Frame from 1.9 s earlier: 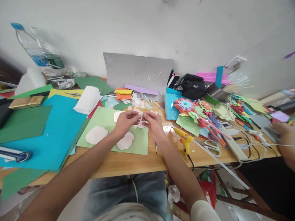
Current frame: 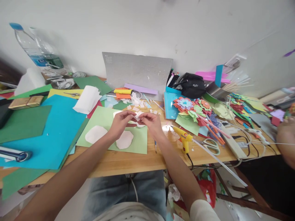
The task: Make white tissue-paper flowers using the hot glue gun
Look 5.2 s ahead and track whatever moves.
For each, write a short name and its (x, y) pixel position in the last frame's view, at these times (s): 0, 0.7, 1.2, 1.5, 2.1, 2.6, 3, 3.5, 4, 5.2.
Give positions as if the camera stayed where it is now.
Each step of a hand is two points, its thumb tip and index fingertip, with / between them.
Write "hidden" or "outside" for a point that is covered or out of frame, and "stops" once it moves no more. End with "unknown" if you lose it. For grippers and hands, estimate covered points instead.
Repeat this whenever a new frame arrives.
small white tissue piece: (137, 116) (137, 118) (137, 118) (136, 118) (137, 119) (138, 117) (137, 118) (158, 105) hidden hidden
left hand: (135, 115)/(136, 116) (138, 118)/(136, 117) (138, 118)/(135, 116) (137, 117)/(134, 116) (138, 118)/(135, 116) (138, 118)/(135, 115) (138, 118)/(135, 115) (127, 108)/(127, 106) (124, 105)/(127, 106) (139, 117)/(140, 114)
right hand: (141, 117)/(139, 117) (138, 117)/(138, 117) (137, 117)/(137, 118) (137, 118)/(137, 119) (137, 118)/(137, 119) (140, 116)/(139, 116) (139, 117)/(138, 119) (156, 105)/(155, 106) unknown

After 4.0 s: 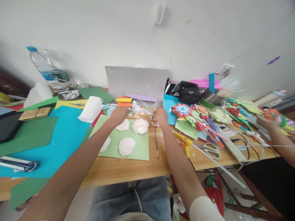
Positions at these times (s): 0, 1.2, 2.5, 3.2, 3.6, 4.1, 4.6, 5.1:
small white tissue piece: hidden (140, 120) (138, 124) stops
left hand: (126, 113)/(129, 114) (141, 124)/(142, 121) (139, 125)/(137, 124) (138, 126)/(138, 122) (139, 125)/(138, 124) stops

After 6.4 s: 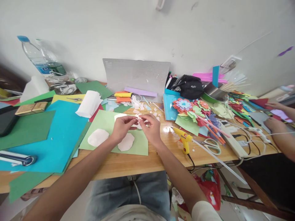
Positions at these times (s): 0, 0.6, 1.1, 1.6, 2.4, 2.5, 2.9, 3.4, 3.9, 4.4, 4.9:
small white tissue piece: (139, 119) (142, 118) (153, 111) hidden hidden hidden hidden hidden hidden hidden hidden
small white tissue piece: hidden hidden hidden (135, 107) (133, 115) (134, 118) (137, 119) stops
left hand: (137, 119)/(138, 119) (138, 121)/(137, 122) (130, 115)/(130, 116) (123, 111)/(126, 112) (134, 115)/(133, 115) (134, 116)/(134, 117) (137, 117)/(137, 118) (137, 120)/(136, 119) (136, 120)/(135, 118) (136, 121)/(137, 120) (138, 121)/(137, 117)
right hand: (140, 120)/(138, 116) (145, 117)/(144, 119) (155, 109)/(153, 109) (137, 110)/(138, 111) (132, 116)/(134, 117) (133, 118)/(135, 118) (137, 120)/(138, 120) stops

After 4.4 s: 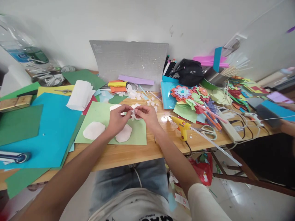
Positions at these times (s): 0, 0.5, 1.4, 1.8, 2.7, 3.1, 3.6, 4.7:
small white tissue piece: (134, 112) (134, 110) (135, 113) (133, 115) (136, 110) (148, 97) hidden hidden
left hand: (132, 111)/(133, 111) (134, 111)/(133, 108) (135, 115)/(134, 112) (134, 113)/(133, 112) (134, 112)/(133, 109) (129, 108)/(129, 107) (126, 107)/(127, 105) (130, 107)/(130, 104)
right hand: (134, 110)/(135, 110) (135, 111)/(135, 111) (136, 113)/(135, 111) (137, 114)/(134, 114) (139, 109)/(139, 111) (150, 97)/(148, 98) unknown

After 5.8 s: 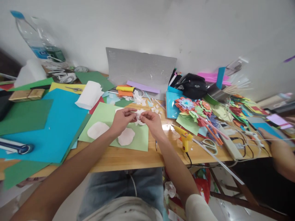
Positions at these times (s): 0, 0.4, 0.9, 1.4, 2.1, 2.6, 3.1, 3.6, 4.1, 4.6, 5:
left hand: (139, 114)/(138, 111) (139, 115)/(138, 112) (138, 115)/(138, 114) (138, 115)/(137, 111) (139, 115)/(138, 116) (140, 115)/(139, 116) (140, 114)/(139, 115) (141, 115)/(141, 115) (140, 114)/(141, 115) (142, 116)/(140, 118) (142, 117)/(139, 120)

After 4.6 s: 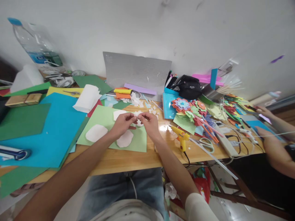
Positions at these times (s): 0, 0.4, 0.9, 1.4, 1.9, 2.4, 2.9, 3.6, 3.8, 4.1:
small white tissue piece: (138, 117) (138, 118) (157, 100) (153, 100) hidden hidden hidden hidden hidden hidden
small white tissue piece: hidden hidden hidden hidden hidden (144, 102) (136, 115) (138, 120) (138, 121) (140, 121)
left hand: (139, 117)/(138, 120) (139, 118)/(137, 121) (132, 114)/(133, 117) (131, 115)/(132, 118) (129, 115)/(131, 116) (130, 113)/(131, 116) (137, 115)/(137, 115) (139, 118)/(138, 117) (140, 119)/(139, 119) (140, 119)/(140, 120)
right hand: (139, 116)/(138, 118) (139, 115)/(138, 118) (159, 100)/(157, 101) (153, 99)/(155, 100) (145, 101)/(144, 101) (145, 99)/(144, 101) (139, 121)/(135, 119) (141, 122)/(137, 121) stops

